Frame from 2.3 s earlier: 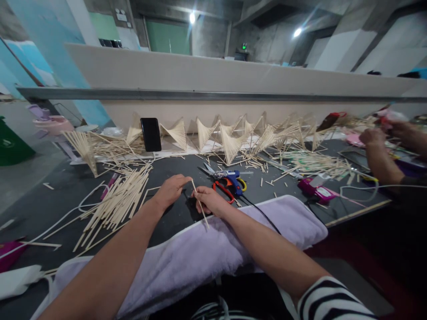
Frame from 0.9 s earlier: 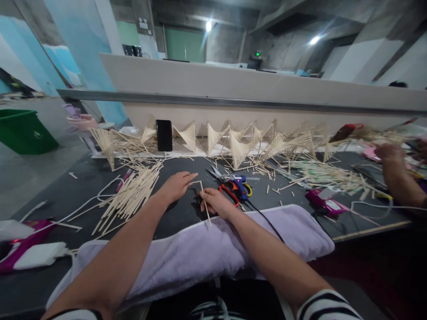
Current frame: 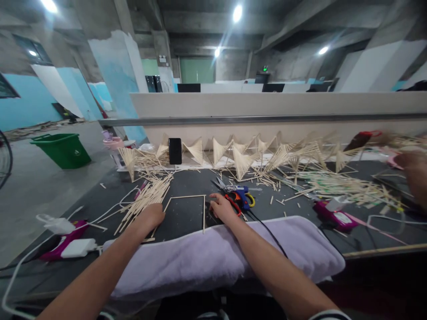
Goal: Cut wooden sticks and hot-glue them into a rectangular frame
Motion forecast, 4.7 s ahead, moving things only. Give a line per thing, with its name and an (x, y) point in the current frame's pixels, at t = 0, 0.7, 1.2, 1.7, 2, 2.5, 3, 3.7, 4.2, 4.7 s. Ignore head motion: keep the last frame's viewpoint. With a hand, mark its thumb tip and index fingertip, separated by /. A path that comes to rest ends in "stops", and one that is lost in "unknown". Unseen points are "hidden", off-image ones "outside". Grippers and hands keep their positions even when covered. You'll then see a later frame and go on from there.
blue hot glue gun: (239, 196) (239, 196) (240, 192) (240, 188) (237, 185) (222, 173) (218, 178) (220, 176) (215, 179) (216, 180)
single wooden stick: (204, 213) (204, 213) (204, 210) (192, 191) (191, 193) (200, 193) (199, 197) stops
L-shaped glued stick frame: (177, 197) (181, 188) stops
left hand: (163, 213)/(161, 215) (174, 194)/(173, 197) (204, 209)/(201, 211) (197, 190)/(195, 191) (196, 190)/(197, 191) (201, 194)/(202, 196) (202, 196)/(203, 199) (203, 196)/(201, 199) (199, 197)/(200, 200) (199, 198)/(198, 201)
right hand: (210, 202)/(209, 197) (221, 188)/(215, 185) (248, 186)/(254, 180) (242, 192)/(245, 195) (242, 192)/(238, 191) (214, 179)/(223, 167) (213, 186)/(221, 171) (213, 186)/(223, 170) (214, 188)/(216, 174) (212, 189)/(217, 174)

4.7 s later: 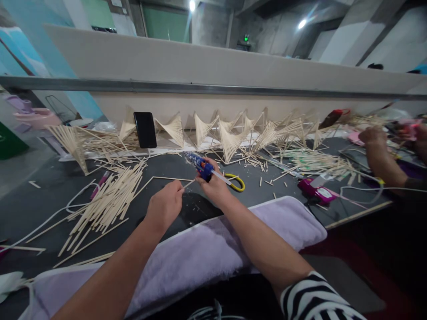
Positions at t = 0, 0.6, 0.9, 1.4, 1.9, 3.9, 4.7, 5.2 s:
blue hot glue gun: (202, 166) (208, 164) (208, 165) (209, 167) (210, 168) (210, 163) (202, 170) (208, 164)
single wooden stick: (179, 191) (181, 188) (182, 190) (183, 193) (184, 195) (192, 199) (186, 196) (180, 197)
left hand: (182, 191)/(181, 195) (183, 189)/(183, 194) (187, 190)/(183, 195) (185, 193)/(182, 198) (187, 196)/(183, 200) (194, 196)/(192, 202) (190, 193)/(189, 197) (188, 190)/(188, 195)
right hand: (198, 178)/(203, 159) (200, 177)/(205, 158) (198, 177)/(204, 159) (200, 182)/(202, 170) (200, 184)/(202, 171) (206, 173)/(207, 156) (201, 179)/(199, 161) (201, 176)/(207, 156)

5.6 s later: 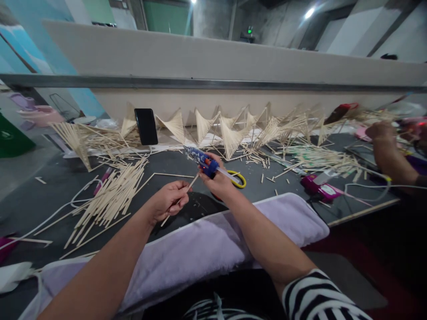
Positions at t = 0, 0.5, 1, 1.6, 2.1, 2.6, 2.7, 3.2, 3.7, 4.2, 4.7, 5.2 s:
blue hot glue gun: (206, 163) (205, 165) (208, 167) (207, 166) (207, 167) (222, 161) (225, 160) (223, 171) (230, 174) stops
single wooden stick: (182, 196) (163, 181) (161, 181) (161, 181) (160, 180) (161, 179) (162, 179) (165, 182) (166, 191) (169, 195) (173, 201) (174, 201)
left hand: (191, 188)/(191, 191) (171, 174)/(173, 175) (169, 173)/(173, 175) (169, 174)/(172, 175) (169, 174)/(171, 174) (172, 175)/(173, 177) (173, 176)/(173, 177) (174, 181)/(175, 182) (174, 188)/(174, 190) (177, 190)/(176, 192) (183, 189)/(182, 192) (183, 190)/(185, 191)
right hand: (201, 175)/(205, 155) (197, 175)/(199, 165) (196, 175)/(201, 178) stops

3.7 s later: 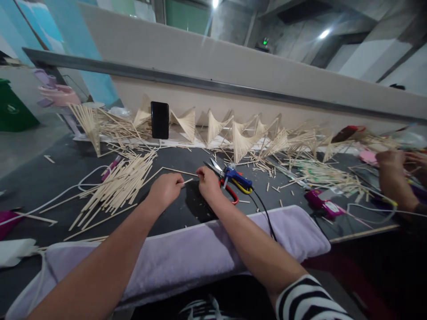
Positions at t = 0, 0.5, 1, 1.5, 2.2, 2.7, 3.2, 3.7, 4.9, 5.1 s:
single wooden stick: (175, 186) (177, 190) (180, 197) (181, 196) (184, 195) (185, 194) stops
left hand: (183, 183)/(183, 186) (185, 186)/(184, 188) (192, 186)/(190, 189) (192, 187)/(193, 188) (194, 187)/(194, 188) stops
right hand: (202, 176)/(196, 174) (205, 188)/(201, 169) (207, 187)/(203, 168) (208, 187)/(204, 169) stops

